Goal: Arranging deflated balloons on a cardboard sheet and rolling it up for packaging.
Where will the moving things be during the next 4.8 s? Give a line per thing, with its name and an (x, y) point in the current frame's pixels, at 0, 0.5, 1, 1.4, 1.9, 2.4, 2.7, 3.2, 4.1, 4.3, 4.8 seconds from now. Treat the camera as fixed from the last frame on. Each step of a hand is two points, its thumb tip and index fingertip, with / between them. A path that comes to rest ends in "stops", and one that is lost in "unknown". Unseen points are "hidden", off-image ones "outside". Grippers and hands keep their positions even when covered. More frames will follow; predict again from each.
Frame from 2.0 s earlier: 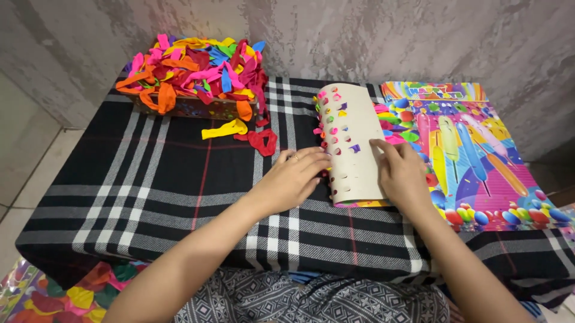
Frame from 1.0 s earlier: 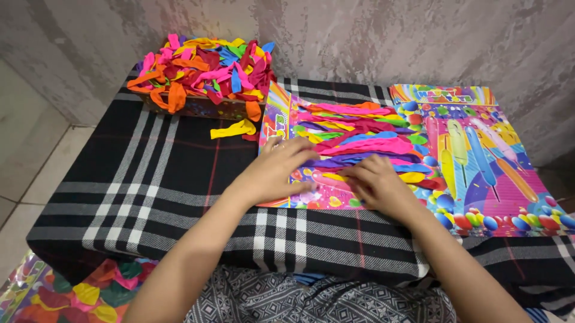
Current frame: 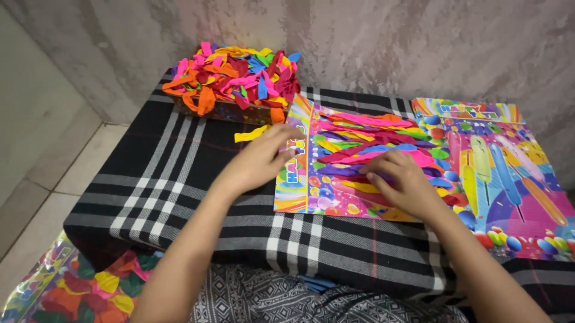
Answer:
long dark red balloon: (272, 143) (272, 143) (272, 143) (272, 143) (257, 142) (263, 132) (307, 142) (366, 165) (393, 176) stops
long yellow balloon: (251, 135) (267, 134) (264, 137) (261, 132) (233, 148) (243, 142) stops
left hand: (292, 155)/(302, 138) (256, 146)/(259, 138) (264, 156)/(266, 142) (252, 145)/(251, 139) (239, 134)/(249, 133) (234, 123)/(238, 123) (259, 139)/(259, 138) (309, 164)/(309, 164) (327, 175)/(328, 171) (328, 174)/(328, 169) (301, 152)/(299, 147)
right hand: (369, 177)/(366, 175) (326, 147)/(320, 145) (328, 148)/(323, 146) (323, 155)/(320, 152) (274, 151)/(262, 135) (292, 141)/(288, 141) (356, 148)/(354, 147) (415, 169)/(415, 169) (335, 184)/(339, 158) (337, 181)/(337, 171) (340, 175)/(340, 168)

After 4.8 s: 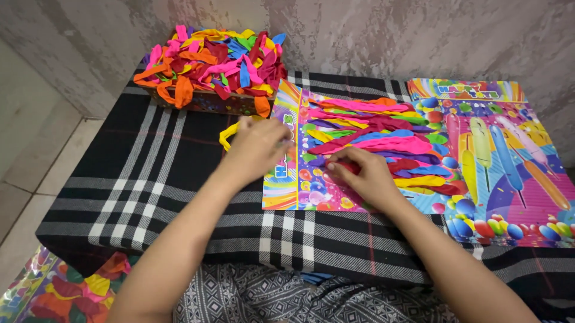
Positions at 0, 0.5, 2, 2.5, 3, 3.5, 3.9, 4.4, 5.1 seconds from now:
long dark red balloon: (388, 167) (389, 167) (379, 161) (378, 161) (378, 161) (379, 161) (380, 159) (378, 160) hidden
left hand: (288, 146)/(286, 141) (267, 143)/(264, 122) (280, 123)/(269, 100) (281, 125)/(269, 103) (277, 123)/(264, 106) (277, 120)/(262, 107) (277, 118)/(261, 108) (278, 119)/(262, 110) (279, 121)/(267, 113)
right hand: (331, 169)/(331, 161) (330, 174)/(328, 167) (327, 181)/(320, 173) (329, 182)/(318, 175) (334, 179)/(318, 174) (335, 180)/(321, 172) (324, 176)/(320, 167) (326, 183)/(318, 174) (346, 171)/(331, 163)

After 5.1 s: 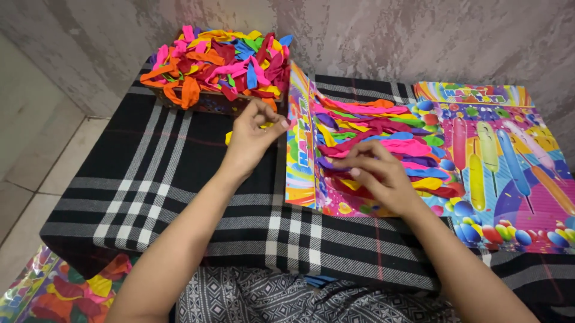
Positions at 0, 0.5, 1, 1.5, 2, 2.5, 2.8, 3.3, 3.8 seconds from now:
colorful cardboard sheet with attached balloons: (368, 154) (366, 157) (378, 157) (376, 158) (376, 157) (359, 155) (356, 156) (372, 158) (374, 160)
long dark red balloon: hidden hidden hidden hidden hidden (352, 188) (351, 185) (369, 186) (367, 201)
left hand: (285, 122)/(274, 115) (311, 154)/(328, 127) (320, 176)/(342, 164) (320, 177)/(328, 173) (313, 172)/(334, 156) (286, 124)/(289, 113) (276, 138)/(274, 120) (287, 151)/(293, 127) (298, 174)/(292, 141)
right hand: (353, 174)/(338, 166) (336, 177)/(341, 174) (368, 187)/(383, 190) (369, 185)/(379, 191) (369, 184)/(373, 184) (364, 188)/(364, 171) (367, 190)/(371, 187) (396, 189)/(399, 188) (346, 191)/(339, 161)

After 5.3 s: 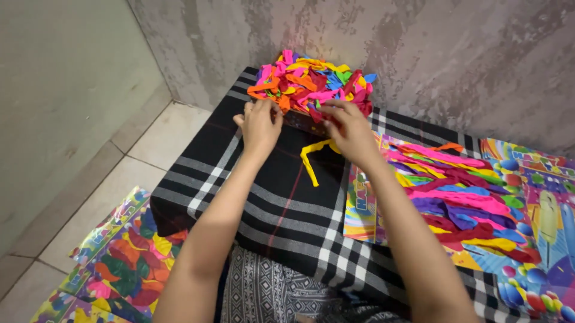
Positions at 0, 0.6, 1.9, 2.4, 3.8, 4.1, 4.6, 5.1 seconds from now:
long orange balloon: (283, 103) (283, 103) (517, 228) (481, 235) (473, 233) stops
left hand: (280, 115)/(276, 113) (274, 114)/(272, 110) (374, 193)/(373, 190) (354, 182)/(351, 179) (381, 181)/(383, 157) stops
right hand: (326, 125)/(319, 111) (293, 105)/(291, 101) (530, 197)/(536, 185) (417, 208)/(419, 200) (401, 209)/(399, 202) (398, 211)/(401, 205) stops

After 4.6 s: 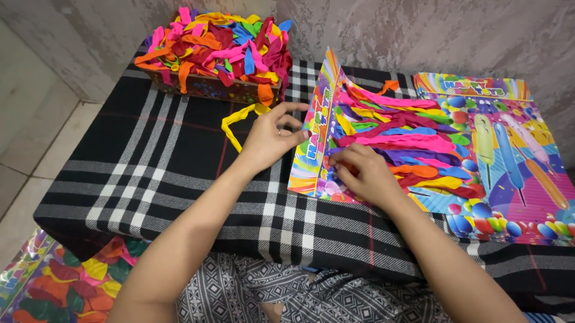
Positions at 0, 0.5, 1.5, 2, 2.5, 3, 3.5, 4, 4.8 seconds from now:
left hand: (308, 137)/(305, 110) (307, 136)/(305, 109) (308, 136)/(306, 108) (307, 134)/(303, 106) (308, 133)/(306, 107) (307, 123)/(325, 116) (325, 161)/(340, 154) (326, 169)/(337, 151) (298, 149)/(300, 131)
right hand: (337, 168)/(333, 162) (336, 169)/(333, 163) (336, 165)/(336, 158) (344, 167)/(340, 154) (345, 167)/(340, 161) (350, 155)/(346, 144) (366, 148)/(379, 162) (360, 153)/(372, 161) (343, 173)/(340, 156)

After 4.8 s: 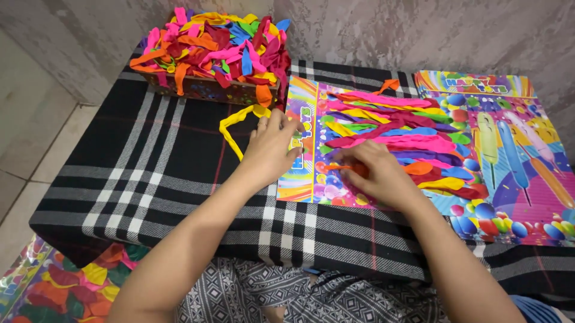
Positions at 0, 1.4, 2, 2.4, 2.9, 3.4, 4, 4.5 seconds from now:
long yellow balloon: (224, 123) (224, 123) (224, 123) (224, 123) (224, 123) (224, 123) (239, 127) (329, 153)
long orange balloon: (409, 169) (368, 173) (396, 183) (384, 190) stops
left hand: (297, 150)/(298, 132) (322, 180)/(330, 172) (317, 182)/(328, 175) (305, 154)/(311, 144) (223, 114)/(230, 99) (205, 117)/(204, 109) (231, 127)/(231, 121) (281, 155)/(284, 152)
right hand: (343, 174)/(339, 157) (381, 191)/(385, 175) (420, 196)/(409, 177) (360, 156)/(360, 143) (320, 117)/(316, 112) (274, 108)/(270, 102) (251, 132)/(249, 123) (376, 168)/(373, 155)

